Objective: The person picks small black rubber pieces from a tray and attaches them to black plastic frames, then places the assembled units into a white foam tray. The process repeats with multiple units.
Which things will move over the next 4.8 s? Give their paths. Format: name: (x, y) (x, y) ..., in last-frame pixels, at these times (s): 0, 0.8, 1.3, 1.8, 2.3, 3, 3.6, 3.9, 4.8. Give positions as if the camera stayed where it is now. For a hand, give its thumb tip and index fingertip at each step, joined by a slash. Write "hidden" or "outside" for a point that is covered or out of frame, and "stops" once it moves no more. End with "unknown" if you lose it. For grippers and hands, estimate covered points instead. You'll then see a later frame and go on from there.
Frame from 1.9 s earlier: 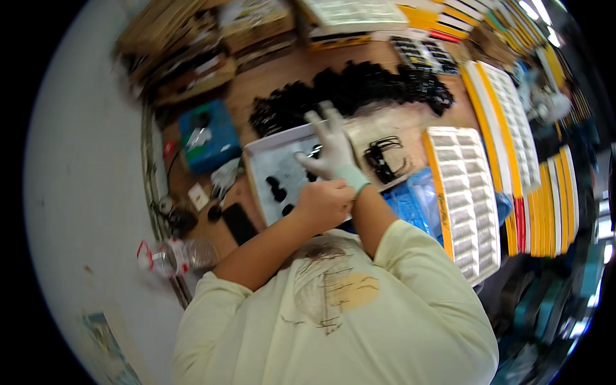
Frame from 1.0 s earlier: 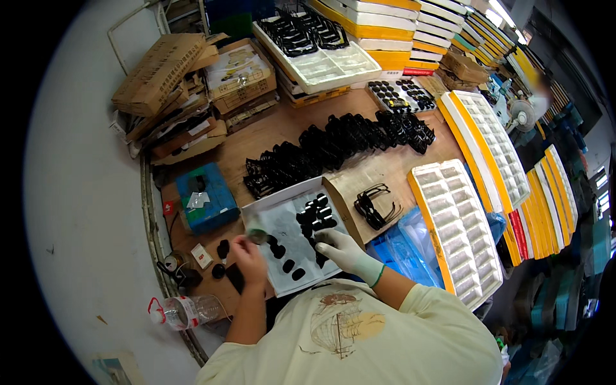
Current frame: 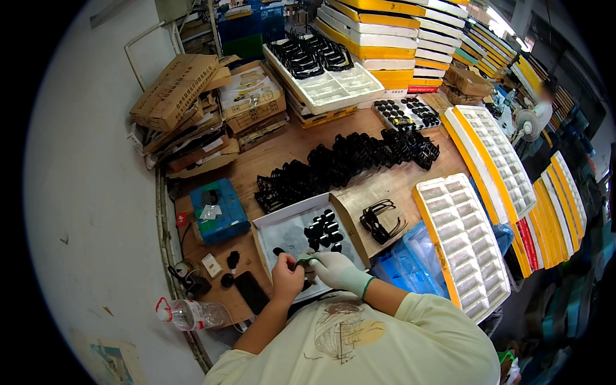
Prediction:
left hand: (301, 261)/(295, 267) (271, 250)/(277, 243) (287, 236)/(301, 231) (281, 217)/(291, 215) (272, 215)/(282, 211) (233, 220)/(269, 175) (222, 181)/(225, 162) (241, 190)/(241, 173) (296, 209)/(306, 213)
right hand: (313, 264)/(315, 264) (305, 281)/(311, 281) (295, 272)/(301, 270) (298, 272)/(302, 271) (289, 272)/(296, 270) (267, 246)/(270, 244) (264, 235)/(269, 228) (262, 235)/(261, 222) (269, 240)/(275, 234)

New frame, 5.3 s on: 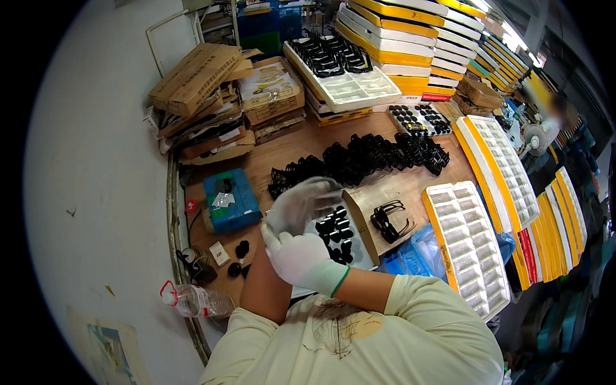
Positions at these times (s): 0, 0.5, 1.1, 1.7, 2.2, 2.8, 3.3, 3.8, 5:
black plastic sunglasses frame: hidden hidden hidden hidden hidden hidden (267, 204) (266, 200) (280, 251)
dark oval lens: hidden hidden hidden hidden hidden hidden hidden (348, 241) (328, 263)
left hand: (317, 184)/(330, 186) (233, 171)/(258, 169) (248, 189)/(274, 191) (257, 258)/(264, 260) (272, 288)/(267, 285) (276, 271)/(260, 261) (260, 196)/(255, 199) (262, 189)/(260, 191) (277, 250)/(281, 247)
right hand: (276, 255)/(267, 232) (273, 239)/(269, 224) (274, 293)/(282, 292) (300, 290)/(293, 273) (313, 268)/(310, 272) (359, 252)/(355, 245) (358, 254)/(353, 232) (347, 241)/(345, 236) (333, 263)/(329, 260)

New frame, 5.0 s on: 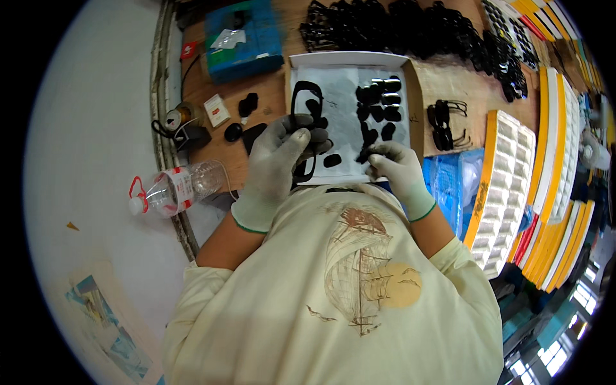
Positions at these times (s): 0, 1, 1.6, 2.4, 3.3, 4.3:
black plastic sunglasses frame: (306, 130) (360, 151) (354, 166) (350, 172) (355, 168) (384, 165)
dark oval lens: (367, 154) (367, 147) (364, 160) (360, 167) (368, 161) (398, 169)
left hand: (303, 130)/(309, 122) (354, 161)/(353, 153) (346, 172)/(345, 166) (340, 181)/(341, 178) (357, 179)/(351, 173) (322, 104)/(317, 96)
right hand: (374, 158)/(368, 150) (378, 153)/(378, 136) (374, 163)/(365, 167) (369, 173)/(364, 176) (369, 173)/(365, 173) (411, 167)/(404, 168)

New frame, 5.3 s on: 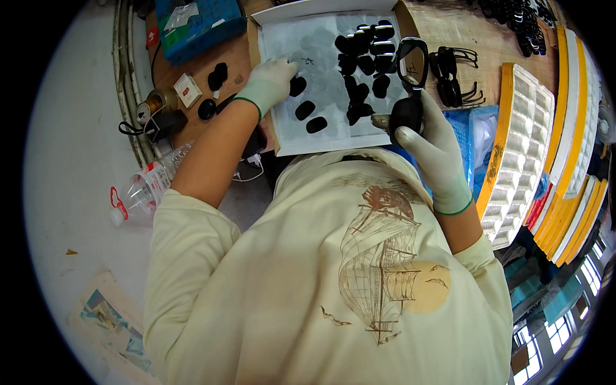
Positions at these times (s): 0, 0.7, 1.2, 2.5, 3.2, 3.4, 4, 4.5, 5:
black plastic sunglasses frame: (409, 92) (356, 110) (325, 139) (324, 139) (323, 147) (316, 146) (309, 152) (302, 168) (309, 145)
dark oval lens: (405, 116) (368, 134) hidden hidden hidden hidden hidden hidden hidden
dark oval lens: (291, 73) (320, 111) (296, 136) (312, 122) (310, 136) (301, 135) (292, 147) (287, 164) (295, 140)
left hand: (280, 80)/(292, 70) (314, 125)/(323, 112) (298, 142)/(306, 120) (305, 132)/(313, 120) (298, 145)/(312, 132) (290, 148)/(302, 133) (278, 156)/(293, 144) (267, 164)/(282, 154) (299, 153)/(300, 139)
right hand: (400, 133)/(399, 88) (367, 141)/(358, 97) (346, 153)/(328, 118) (335, 144)/(323, 146) (327, 153)/(325, 161) (320, 155)/(319, 164) (310, 168)/(317, 169) (306, 181)/(312, 174) (314, 161)/(323, 159)

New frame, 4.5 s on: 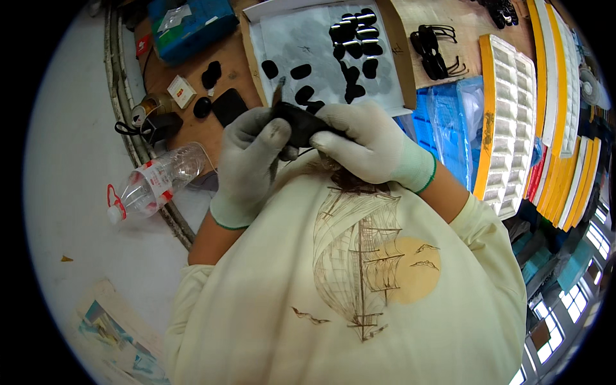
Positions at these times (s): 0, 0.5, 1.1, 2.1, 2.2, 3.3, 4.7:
black plastic sunglasses frame: (313, 129) (316, 110) (329, 107) (319, 107) (319, 107) (414, 41) (411, 52)
dark oval lens: (297, 124) (303, 104) (314, 98) (308, 97) (307, 97) hidden hidden
left hand: (278, 125)/(291, 119) (307, 116)/(306, 107) (308, 105)/(312, 100) (299, 101)/(301, 101) (299, 102)/(300, 102) (305, 75)/(287, 63) (264, 4)/(248, 0)
right hand: (318, 141)/(322, 138) (323, 124)/(330, 123) (335, 121)/(335, 121) (328, 117)/(325, 124) (328, 118)/(325, 126) (418, 62)/(415, 57) (408, 81)/(408, 68)

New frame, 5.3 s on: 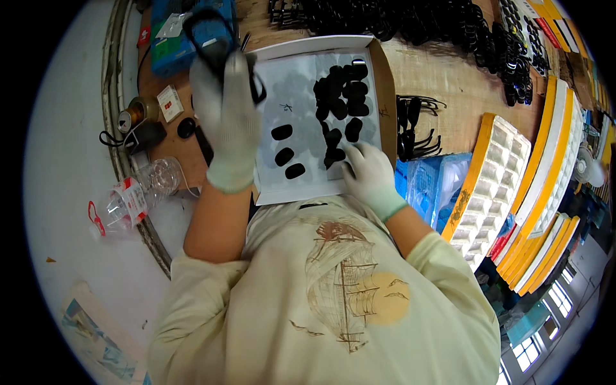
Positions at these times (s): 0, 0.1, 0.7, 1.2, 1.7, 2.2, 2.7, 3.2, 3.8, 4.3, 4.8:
black plastic sunglasses frame: (223, 56) (223, 93) (220, 184) (277, 177) (341, 187) (384, 209) (377, 224) (355, 222) (326, 242) (329, 204) (308, 234)
dark oval lens: (336, 154) (336, 154) (355, 166) (281, 363) (345, 299) (402, 220) (391, 222) (368, 220) (337, 245) (344, 206) (321, 238)
left hand: (235, 57)/(234, 50) (232, 101)/(233, 87) (220, 199)/(232, 178) (277, 191)/(288, 173) (342, 208)/(348, 189) (370, 219)/(371, 195) (371, 236)/(368, 216) (345, 238)/(347, 218) (310, 253)/(310, 241) (332, 234)/(322, 212) (305, 241)/(302, 226)
right hand: (346, 167)/(347, 149) (337, 159)/(337, 138) (353, 169)/(355, 163) (285, 364)/(297, 358) (380, 374)/(366, 376) (409, 218)/(417, 204) (408, 221)/(385, 214) (380, 221)/(367, 218) (350, 247)/(338, 248) (356, 203)/(355, 205) (332, 232)/(339, 202)

